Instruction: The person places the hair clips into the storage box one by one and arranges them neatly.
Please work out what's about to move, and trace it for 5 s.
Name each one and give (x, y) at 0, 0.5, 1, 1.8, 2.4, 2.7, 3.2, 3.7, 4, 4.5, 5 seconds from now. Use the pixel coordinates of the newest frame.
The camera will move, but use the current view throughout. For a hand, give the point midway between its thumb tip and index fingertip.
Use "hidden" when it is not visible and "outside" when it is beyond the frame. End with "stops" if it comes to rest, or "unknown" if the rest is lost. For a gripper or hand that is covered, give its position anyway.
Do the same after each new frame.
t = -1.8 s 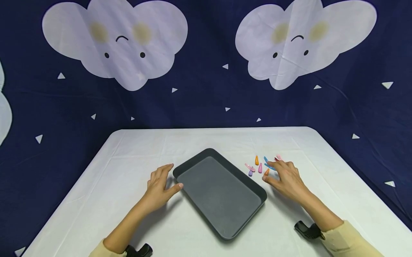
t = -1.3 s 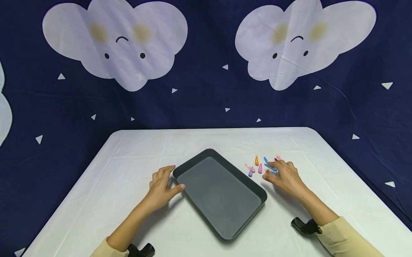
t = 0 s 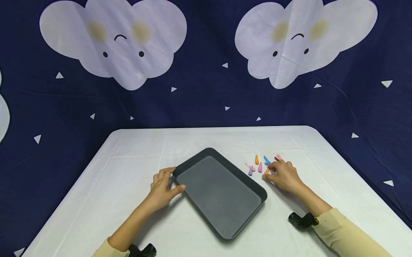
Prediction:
orange hair clip: (267, 171) (267, 171) (265, 166) (243, 152) (218, 159) (207, 165) (196, 175) (193, 186) (192, 190) (192, 195) (192, 197)
right hand: (267, 172) (268, 171) (266, 165) (243, 153) (217, 160) (207, 166) (196, 176) (192, 187) (192, 192) (191, 198) (191, 199)

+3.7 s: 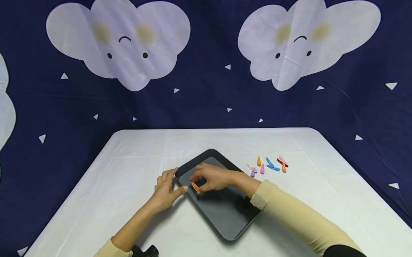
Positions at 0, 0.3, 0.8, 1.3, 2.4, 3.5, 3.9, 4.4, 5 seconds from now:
orange hair clip: (195, 187) (195, 191) (194, 196) stops
right hand: (194, 188) (194, 193) (193, 199) (193, 200) (208, 174) (254, 157) (260, 161) (264, 164) (264, 167)

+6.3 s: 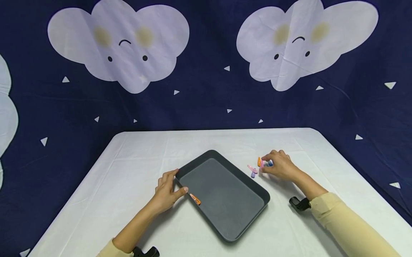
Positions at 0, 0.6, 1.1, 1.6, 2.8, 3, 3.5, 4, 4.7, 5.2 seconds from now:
bright pink hair clip: (261, 164) (250, 158) (236, 158) (223, 165) (200, 187) (198, 190) (198, 194) stops
right hand: (262, 165) (250, 159) (236, 161) (222, 166) (200, 188) (198, 191) (198, 195) (197, 197) (198, 196) (202, 181)

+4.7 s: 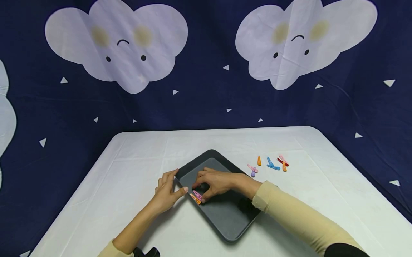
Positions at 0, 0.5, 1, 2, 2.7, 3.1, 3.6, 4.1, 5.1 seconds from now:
right hand: (198, 196) (203, 181) (223, 158) (254, 152) (258, 158) (259, 160) (259, 161) (260, 161) (256, 155)

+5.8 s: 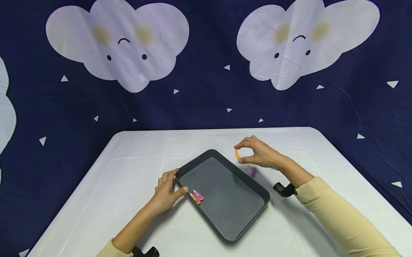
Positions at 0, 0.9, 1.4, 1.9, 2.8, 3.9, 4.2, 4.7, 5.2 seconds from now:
orange hair clip: (237, 154) (205, 175) (201, 185) (201, 191) stops
right hand: (237, 156) (205, 177) (202, 186) (201, 192) (201, 193) (216, 166) (233, 157) (257, 154) (269, 156)

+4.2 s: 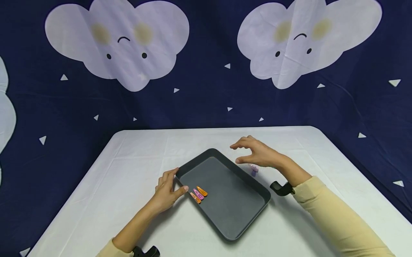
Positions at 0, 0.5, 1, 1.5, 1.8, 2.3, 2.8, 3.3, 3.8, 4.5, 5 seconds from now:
blue hair clip: (270, 160) (270, 160) (270, 160) (270, 160) (270, 160) (271, 161) (272, 161) (272, 161) (269, 150) (244, 150) (220, 164)
right hand: (234, 156) (258, 153) (270, 156) (273, 158) (272, 160) (271, 161) (272, 161) (272, 161) (269, 151) (243, 152) (220, 165)

